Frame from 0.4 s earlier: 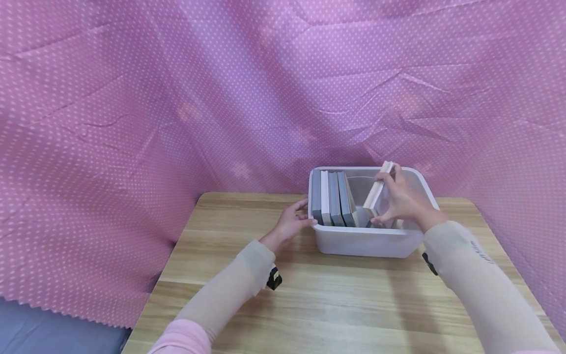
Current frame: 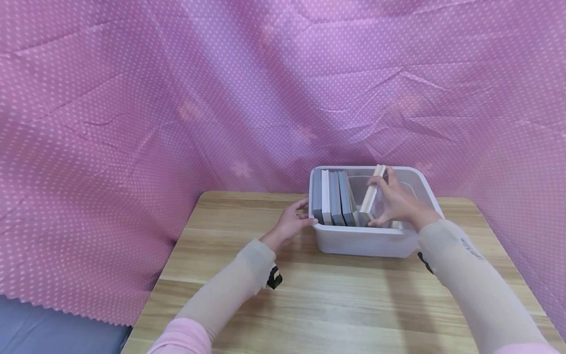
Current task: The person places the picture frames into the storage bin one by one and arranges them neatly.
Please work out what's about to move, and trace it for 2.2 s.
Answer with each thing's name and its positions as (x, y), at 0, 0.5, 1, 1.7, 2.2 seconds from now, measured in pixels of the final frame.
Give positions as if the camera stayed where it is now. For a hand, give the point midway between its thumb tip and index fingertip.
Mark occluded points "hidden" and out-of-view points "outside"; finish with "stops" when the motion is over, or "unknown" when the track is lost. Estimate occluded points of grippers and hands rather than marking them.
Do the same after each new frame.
light wooden picture frame: (371, 194) (365, 195) (361, 195) (354, 195) (354, 194)
right hand: (365, 204) (359, 205) (356, 205) (350, 207) (350, 206)

